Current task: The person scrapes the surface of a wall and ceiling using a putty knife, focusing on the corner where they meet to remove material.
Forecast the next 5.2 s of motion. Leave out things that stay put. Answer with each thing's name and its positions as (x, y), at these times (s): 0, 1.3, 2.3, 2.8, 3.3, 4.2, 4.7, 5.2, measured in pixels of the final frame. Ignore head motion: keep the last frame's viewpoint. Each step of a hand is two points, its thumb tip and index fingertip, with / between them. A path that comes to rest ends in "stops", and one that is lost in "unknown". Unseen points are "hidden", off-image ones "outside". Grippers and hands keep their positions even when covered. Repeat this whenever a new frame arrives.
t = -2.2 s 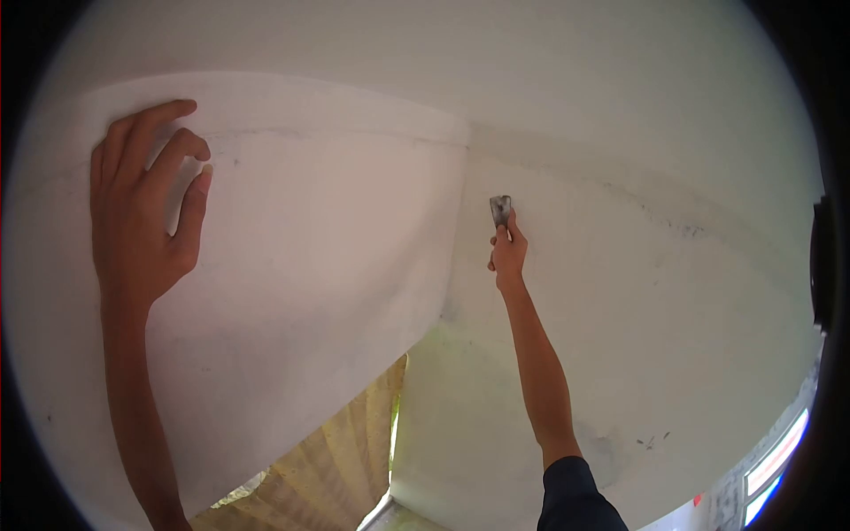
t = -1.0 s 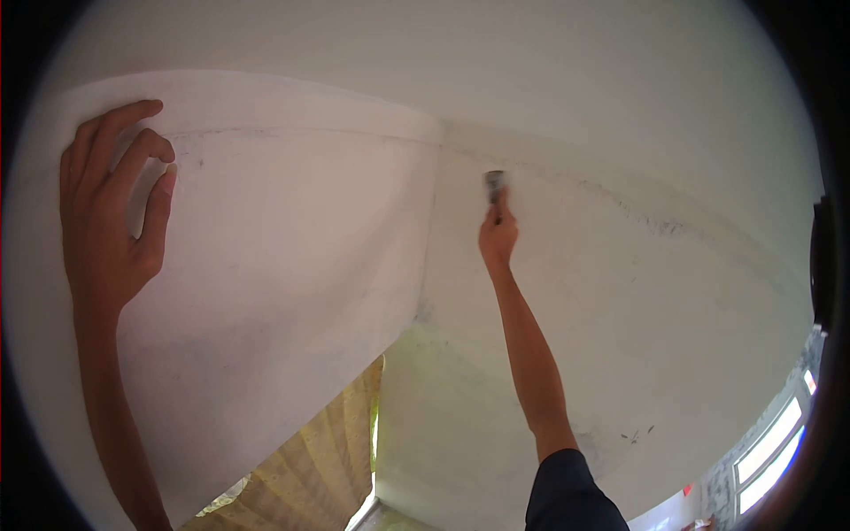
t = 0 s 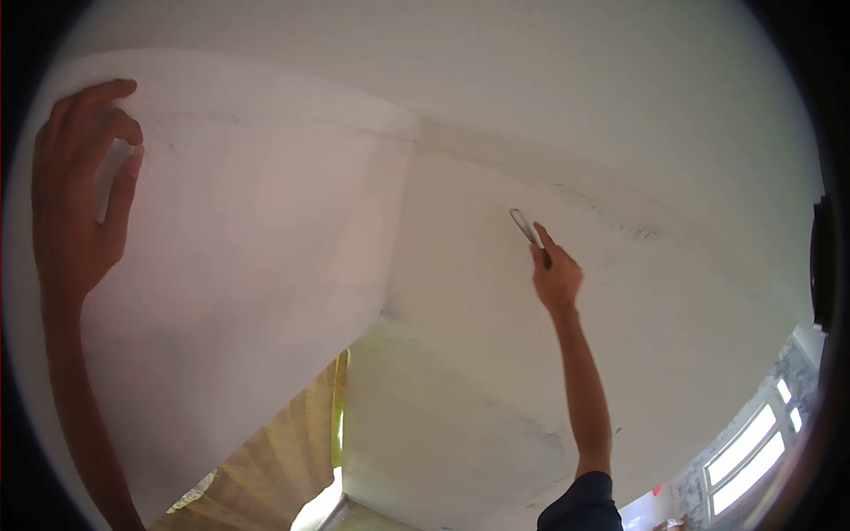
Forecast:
metal putty knife: (530, 235) (508, 185) (510, 186) (487, 175) (489, 171) (450, 147) (438, 148) (437, 145)
left hand: (104, 149)/(109, 144) (151, 156)/(152, 147) (115, 151)/(119, 150) (117, 149)/(121, 150) (119, 155)/(121, 155) (124, 149)/(126, 150) (136, 161)/(135, 155) (133, 155)/(134, 150)
right hand: (538, 247)/(540, 225) (519, 197)/(516, 178) (520, 197)/(515, 181) (499, 188)/(495, 172) (500, 178)/(499, 170) (461, 149)/(463, 148) (450, 153)/(448, 150) (444, 148)/(442, 146)

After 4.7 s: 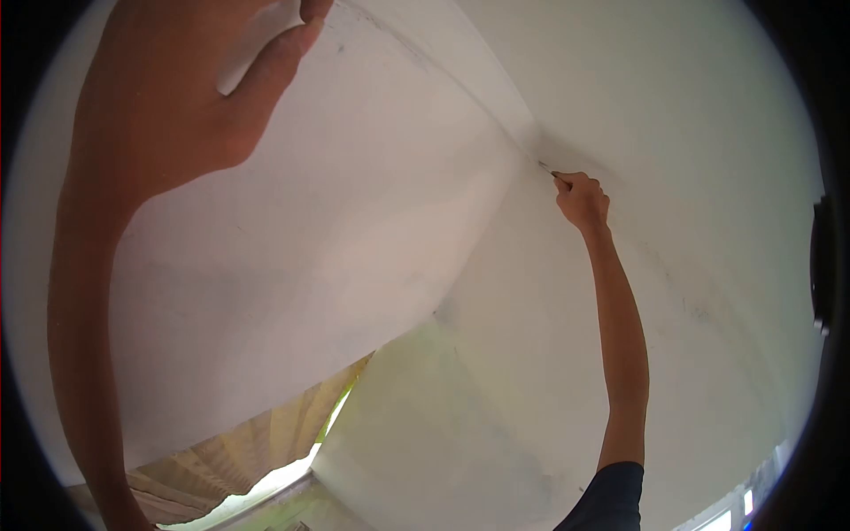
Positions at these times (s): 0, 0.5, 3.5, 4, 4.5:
metal putty knife: (554, 174) (553, 170) hidden hidden (413, 204)

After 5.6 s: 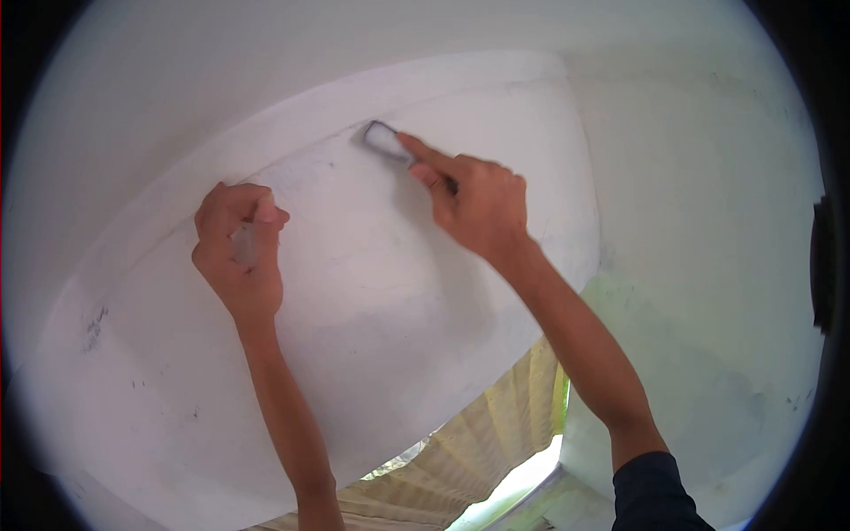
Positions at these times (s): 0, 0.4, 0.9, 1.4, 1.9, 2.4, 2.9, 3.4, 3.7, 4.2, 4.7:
metal putty knife: (404, 154) (401, 161) (426, 144) (408, 157) (378, 166) (406, 163) (419, 150) (354, 183) (405, 165) (448, 160) (389, 183)
left hand: (267, 198)/(269, 202) (262, 201)/(263, 201) (262, 202)/(263, 203) (265, 204)/(265, 204) (269, 201)/(271, 200) (256, 207)/(257, 203) (250, 205)/(254, 203) stops
right hand: (423, 168)/(414, 142) (424, 170)/(419, 141) (437, 163)/(432, 137) (413, 179)/(408, 150) (404, 184)/(394, 153) (413, 181)/(409, 152) (419, 174)/(416, 147) (379, 198)/(375, 172) (416, 181)/(415, 152) (447, 179)/(444, 149) (393, 202)/(390, 166)

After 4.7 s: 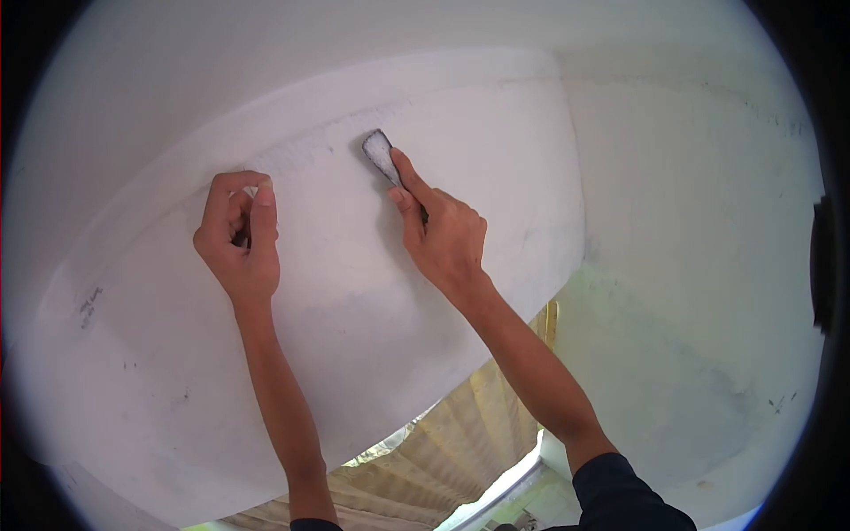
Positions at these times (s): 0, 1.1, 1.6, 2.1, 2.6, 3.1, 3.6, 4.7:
metal putty knife: (392, 173) (449, 152) (400, 160) (379, 168) (418, 141) (463, 132) (406, 151) (436, 134)
right hand: (395, 191)/(394, 156) (440, 171)/(437, 141) (410, 183)/(401, 153) (392, 189)/(385, 155) (438, 157)/(433, 133) (460, 145)/(456, 126) (423, 167)/(413, 146) (446, 148)/(445, 128)

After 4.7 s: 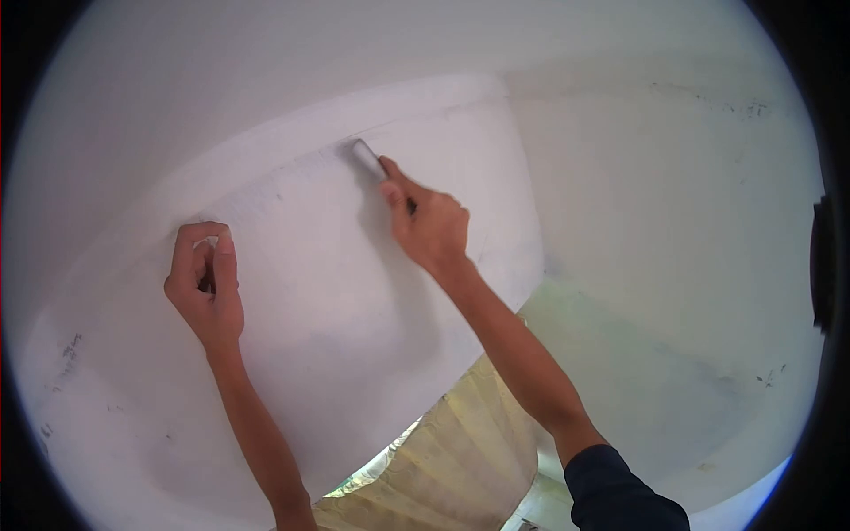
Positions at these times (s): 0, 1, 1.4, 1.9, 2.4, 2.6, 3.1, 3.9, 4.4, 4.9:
metal putty knife: (379, 170) (427, 165) (449, 149) (488, 125) (491, 139) (517, 149) (457, 220) (370, 216) (321, 259) (280, 285)
left hand: (216, 234)/(220, 238) (221, 234)/(223, 238) (222, 236)/(225, 240) (224, 235)/(227, 239) (221, 239)/(230, 235) (165, 274)/(203, 270) (56, 325)/(103, 339) unknown
right hand: (388, 183)/(387, 162) (441, 172)/(439, 151) (468, 151)/(465, 135) (491, 135)/(489, 120) (504, 147)/(503, 136) (515, 155)/(509, 166) (473, 197)/(453, 239) (374, 227)/(372, 255) (356, 238)/(357, 248) (304, 319)/(272, 257)

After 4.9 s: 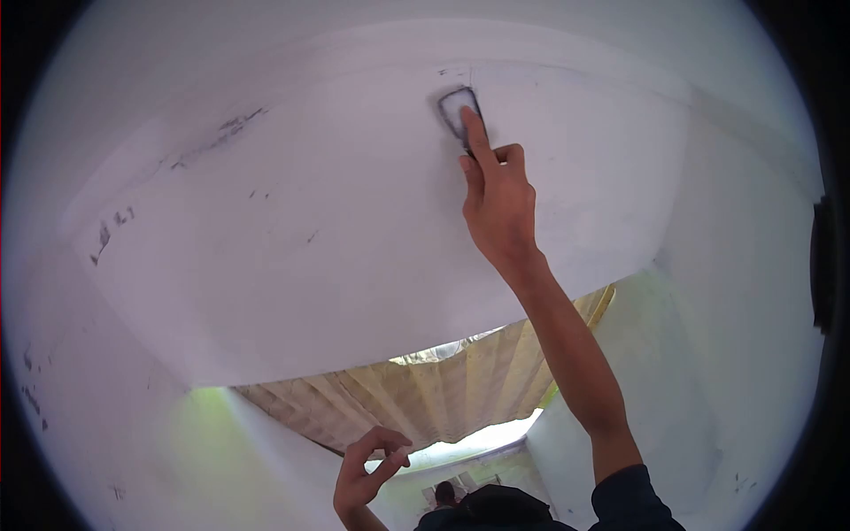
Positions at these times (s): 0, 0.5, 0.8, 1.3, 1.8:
metal putty knife: (469, 134) (437, 115) (429, 110) (472, 121) (430, 115)
left hand: (402, 457)/(403, 444) (346, 393)/(324, 346) (339, 376)/(327, 343) (346, 373)/(341, 347) (345, 376)/(344, 353)
right hand: (474, 162)/(473, 115) (447, 139)/(461, 96) (443, 130)/(452, 92) (459, 137)/(477, 103) (448, 134)/(463, 100)

